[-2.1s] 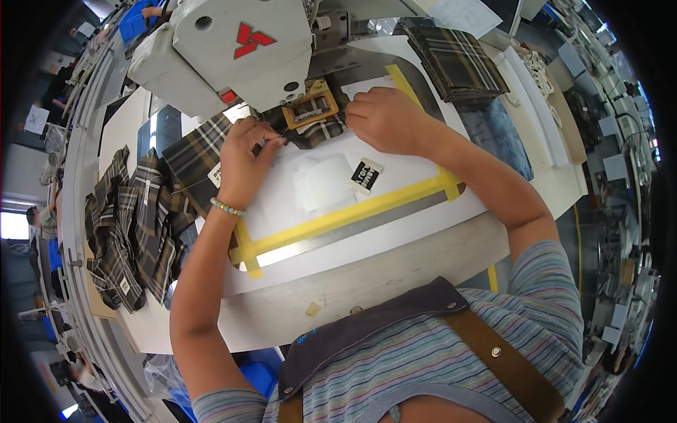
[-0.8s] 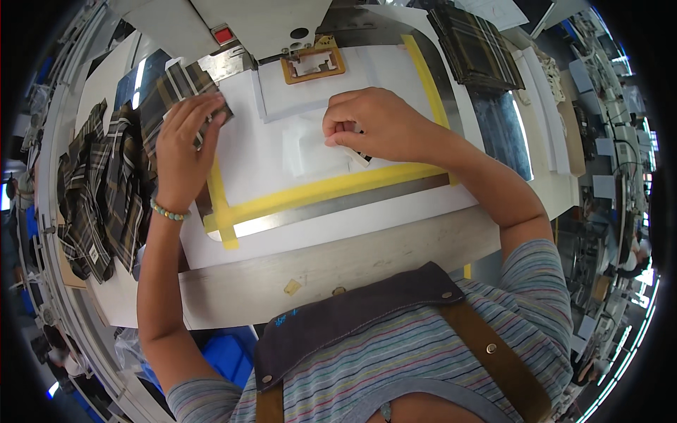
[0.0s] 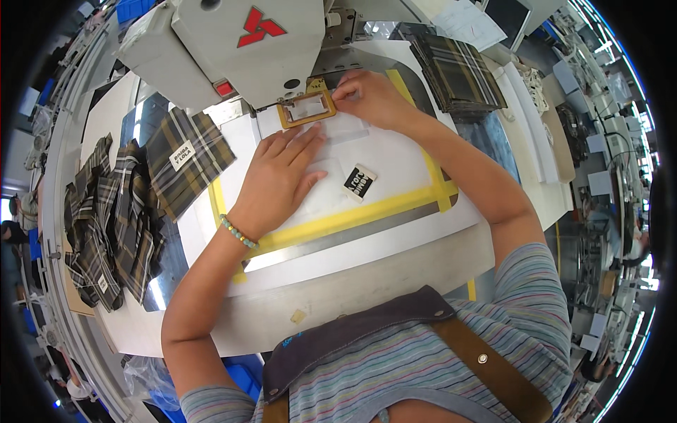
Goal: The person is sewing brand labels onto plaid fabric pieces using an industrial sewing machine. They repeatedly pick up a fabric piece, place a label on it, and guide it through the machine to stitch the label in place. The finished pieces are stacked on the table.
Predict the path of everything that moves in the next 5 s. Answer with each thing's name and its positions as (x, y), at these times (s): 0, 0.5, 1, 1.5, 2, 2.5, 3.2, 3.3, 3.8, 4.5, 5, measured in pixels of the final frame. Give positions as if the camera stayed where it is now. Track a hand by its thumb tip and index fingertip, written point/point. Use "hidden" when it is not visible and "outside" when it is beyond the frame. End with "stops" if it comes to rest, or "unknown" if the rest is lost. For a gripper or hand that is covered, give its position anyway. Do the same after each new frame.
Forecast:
plaid fabric piece: (460, 72) (460, 72) (460, 72) (460, 72) (456, 68) (434, 68) (347, 101) (338, 106) (305, 116) (310, 121) (310, 121)
left hand: (320, 175)/(321, 139) (312, 175)/(305, 135) (323, 177)/(310, 130) (316, 171)/(307, 123) (344, 209)/(348, 157) (343, 174)/(359, 141) (315, 144)/(320, 140) (303, 147)/(305, 144) (264, 162)/(268, 154) (269, 187)/(274, 153) (266, 186)/(269, 158)
right hand: (337, 109)/(336, 102) (348, 146)/(337, 121) (336, 154)/(324, 124) (382, 117)/(378, 99) (463, 95)/(463, 92) (413, 102)/(411, 96) (394, 133)/(393, 131) (383, 131)/(381, 127) (349, 152)/(344, 119) (369, 152)/(360, 118) (369, 152)/(358, 124)

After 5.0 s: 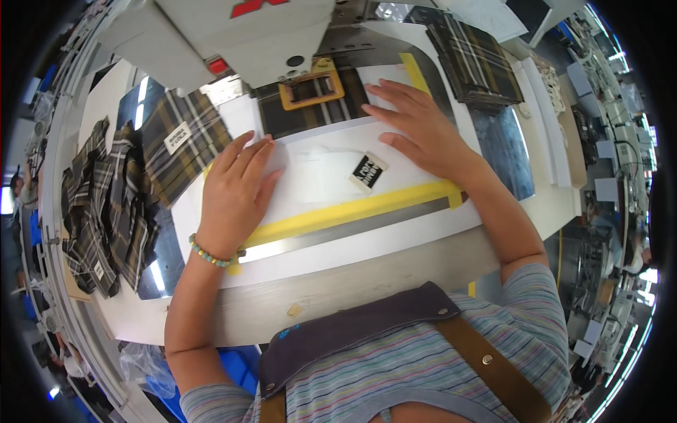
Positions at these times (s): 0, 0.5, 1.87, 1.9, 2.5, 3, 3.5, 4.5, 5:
brand label: (368, 172) (368, 172) (358, 136) (357, 132) (344, 130) (313, 93) (312, 92) (311, 95) (304, 96)
left hand: (265, 171)/(269, 142) (261, 170)/(272, 142) (326, 139)/(341, 131) (332, 138)/(345, 128) (324, 139)/(327, 111) (298, 135)/(300, 110) (303, 140)/(300, 104) (305, 139)/(301, 102) (274, 136)/(271, 107)
right hand: (379, 139)/(367, 109) (385, 134)/(368, 110) (382, 148)/(385, 144) (377, 154)/(380, 150) (355, 124)/(349, 113) (316, 83)/(318, 79) (321, 81)/(317, 82) (340, 98)/(326, 95) (330, 105)/(308, 102)

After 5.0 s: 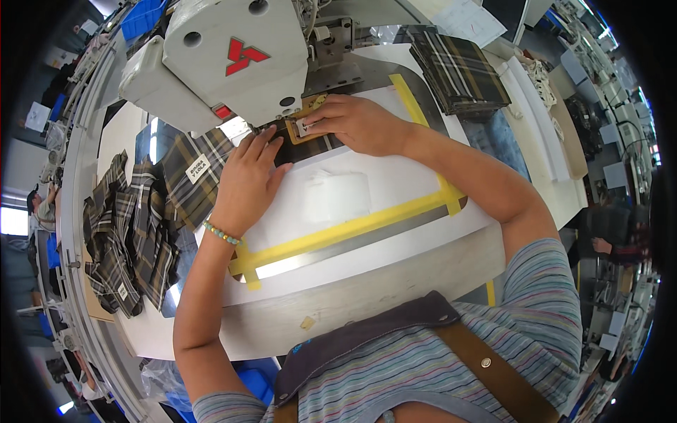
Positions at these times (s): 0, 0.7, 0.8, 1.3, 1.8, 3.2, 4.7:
left hand: (283, 165)/(278, 139) (298, 159)/(308, 136) (295, 159)/(305, 138) (267, 161)/(272, 139) (276, 164)/(279, 140) (277, 173)/(286, 149) (285, 148)/(294, 126)
right hand: (331, 132)/(310, 131) (332, 131)/(313, 127) (330, 134)/(309, 131) (325, 137)/(305, 134) (326, 137)/(305, 134) (377, 88)/(362, 82) (377, 98)/(366, 92)

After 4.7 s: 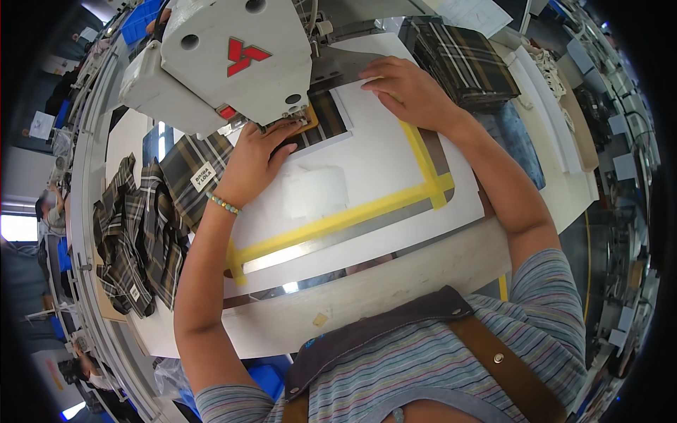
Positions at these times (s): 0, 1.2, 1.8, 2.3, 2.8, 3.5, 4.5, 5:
plaid fabric piece: (203, 181) (216, 180) (230, 175) (212, 182) (212, 182) hidden hidden hidden
plaid fabric piece: (305, 125) (305, 125) (311, 138) (310, 138) (314, 147) (242, 158) (215, 161) (215, 161)
brand label: (297, 119) (297, 119) (309, 136) (305, 140) (309, 150) (241, 159) (216, 161) (216, 161)
left hand: (288, 147)/(297, 125) (285, 152)/(272, 143) (237, 186)/(231, 183) (273, 155)/(274, 145) (272, 163)/(275, 153) (234, 172)/(226, 146) (211, 178)/(200, 156) unknown
right hand: (380, 94)/(369, 88) (367, 143)/(367, 126) (373, 143)/(364, 134) (363, 153)/(363, 148) (368, 167)/(362, 162) (487, 137)/(488, 127) (533, 67)/(527, 45) (533, 82)/(514, 48)

